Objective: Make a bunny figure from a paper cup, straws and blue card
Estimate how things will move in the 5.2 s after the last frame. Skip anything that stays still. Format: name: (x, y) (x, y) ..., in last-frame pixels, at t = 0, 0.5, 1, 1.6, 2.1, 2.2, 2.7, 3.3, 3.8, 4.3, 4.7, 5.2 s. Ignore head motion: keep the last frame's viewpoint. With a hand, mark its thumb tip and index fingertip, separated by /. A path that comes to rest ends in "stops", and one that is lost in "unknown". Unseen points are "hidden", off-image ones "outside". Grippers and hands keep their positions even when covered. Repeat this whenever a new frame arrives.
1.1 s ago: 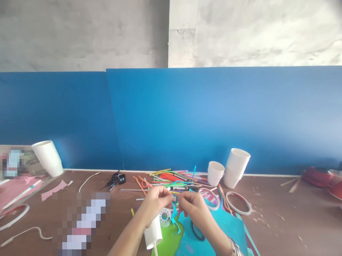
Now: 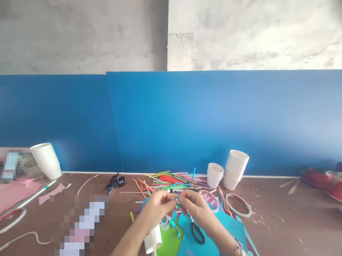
white paper cup figure with straws: (153, 240) (153, 240) (153, 240) (153, 240) (153, 240) (153, 240) (153, 240) (153, 240) (153, 240) (153, 240) (154, 233) (161, 225)
small blue card circle with pink mark: (177, 201) (177, 199) (176, 194) (176, 195) (176, 197) (176, 198) (177, 198) (173, 195) (177, 197) (181, 188) (176, 191) (163, 192)
left hand: (180, 200)/(174, 205) (180, 203)/(175, 205) (175, 196)/(174, 201) (175, 200)/(176, 203) (174, 201)/(176, 204) (174, 201)/(177, 205) (175, 203)/(177, 205) (173, 197)/(170, 198) (177, 195)/(174, 201) (135, 204)/(125, 216) (151, 200)/(147, 207) (163, 200)/(163, 198)
right hand: (176, 196)/(181, 205) (176, 193)/(181, 204) (182, 193)/(179, 195) (179, 197)/(175, 201) (179, 198)/(174, 203) (179, 198)/(175, 204) (180, 200)/(176, 206) (182, 198)/(178, 195) (178, 198)/(180, 202) (181, 189)/(182, 196) (179, 188)/(180, 195) (166, 188)/(166, 193)

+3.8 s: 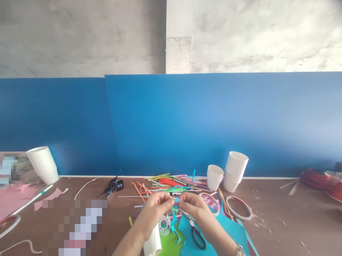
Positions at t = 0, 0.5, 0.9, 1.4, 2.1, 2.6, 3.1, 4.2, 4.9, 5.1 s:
white paper cup figure with straws: (153, 242) (153, 242) (153, 240) (160, 232) (159, 230) (158, 232) (155, 239) (160, 199) (164, 210) (157, 221)
small blue card circle with pink mark: (176, 201) (181, 193) (175, 197) (162, 195) (160, 195) (159, 194) (153, 197) (141, 177) (151, 180) (145, 190)
left hand: (177, 198)/(174, 205) (134, 208)/(124, 221) (150, 204)/(147, 211) (162, 204)/(163, 202) (164, 201)/(163, 202) (164, 195)/(163, 202) (158, 194)/(157, 204) (163, 196)/(165, 188) (167, 207)/(166, 201) (157, 211)/(154, 210)
right hand: (178, 202)/(180, 206) (181, 192)/(182, 199) (179, 192)/(180, 198) (166, 191)/(166, 196) (166, 192)/(165, 196) (166, 192)/(164, 196) (168, 228)/(167, 228) (182, 182)/(182, 179) (181, 191)/(183, 204) (199, 225)/(196, 221)

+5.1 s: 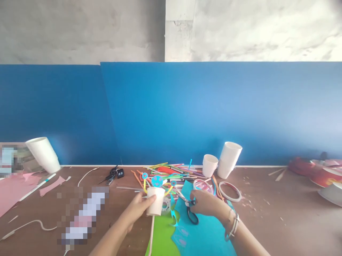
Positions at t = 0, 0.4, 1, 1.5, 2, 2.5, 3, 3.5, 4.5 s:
white paper cup figure with straws: (156, 201) (149, 217) (139, 218) stops
small blue card circle with pink mark: (145, 176) (135, 189) (130, 194) stops
black-handled scissors: (189, 206) (194, 209) (199, 185) (207, 187) (206, 191) (207, 189) (172, 226) (171, 206) (170, 206)
large blue card sheet: (203, 229) (203, 229) (206, 230) (209, 231) (215, 233) (185, 211) (162, 171) (159, 163) (160, 163)
left hand: (156, 195)/(153, 195) (152, 203)/(148, 210) (186, 237)/(181, 208) (187, 248)/(180, 213) (194, 233)/(183, 205) (165, 188)/(163, 192) (146, 174)/(143, 180) (146, 176)/(143, 183) (156, 177)/(151, 185)
right hand: (194, 206)/(191, 203) (201, 211)/(192, 205) (195, 187)/(192, 175) (197, 183)/(195, 173) (204, 193)/(200, 186) (210, 190)/(205, 185) (175, 230)/(176, 225) (166, 203)/(167, 206) (164, 205)/(164, 201)

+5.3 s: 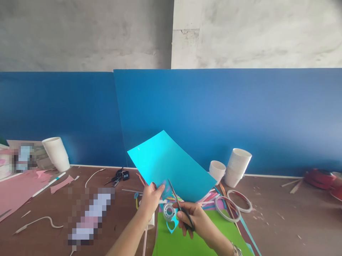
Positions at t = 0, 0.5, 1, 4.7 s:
large blue card sheet: (170, 166) (175, 168) (180, 174) (202, 222)
left hand: (165, 183)/(160, 191) (168, 186)/(168, 187) (174, 190)/(169, 193) (164, 204)/(166, 198)

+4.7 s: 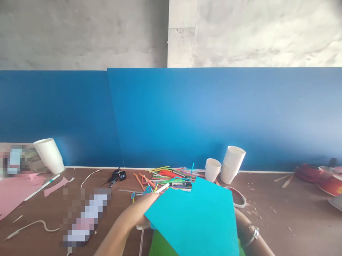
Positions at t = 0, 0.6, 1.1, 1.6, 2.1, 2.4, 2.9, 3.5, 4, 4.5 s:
black-handled scissors: hidden hidden hidden (178, 195) (175, 199) (175, 199) (175, 199) (174, 200) stops
large blue card sheet: (197, 219) (173, 231) stops
small blue card piece with pink ear drawings: hidden (186, 238) (177, 201) (166, 187) (166, 187) (167, 187) (167, 187) (163, 187) stops
left hand: (160, 203)/(163, 197) (186, 236)/(190, 223) (179, 201)/(177, 185) (169, 188)/(170, 186) (169, 188)/(167, 187) (169, 188)/(169, 187) (169, 189)/(168, 189) (173, 188)/(173, 193) (172, 189)/(172, 192) (170, 189)/(172, 189)

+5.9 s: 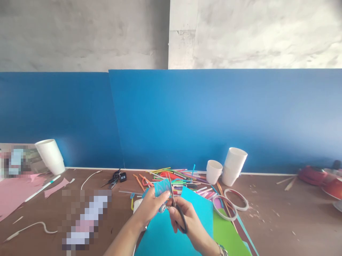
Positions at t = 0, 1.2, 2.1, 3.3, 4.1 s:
black-handled scissors: (174, 201) (174, 201) (174, 201) (182, 194) (182, 194)
small blue card piece with pink ear drawings: (162, 188) (163, 187) hidden (165, 191) (170, 180)
right hand: (169, 207)/(167, 210) (168, 206)/(168, 209) (169, 206)/(168, 209) (174, 197)/(174, 196) (173, 198)/(174, 197)

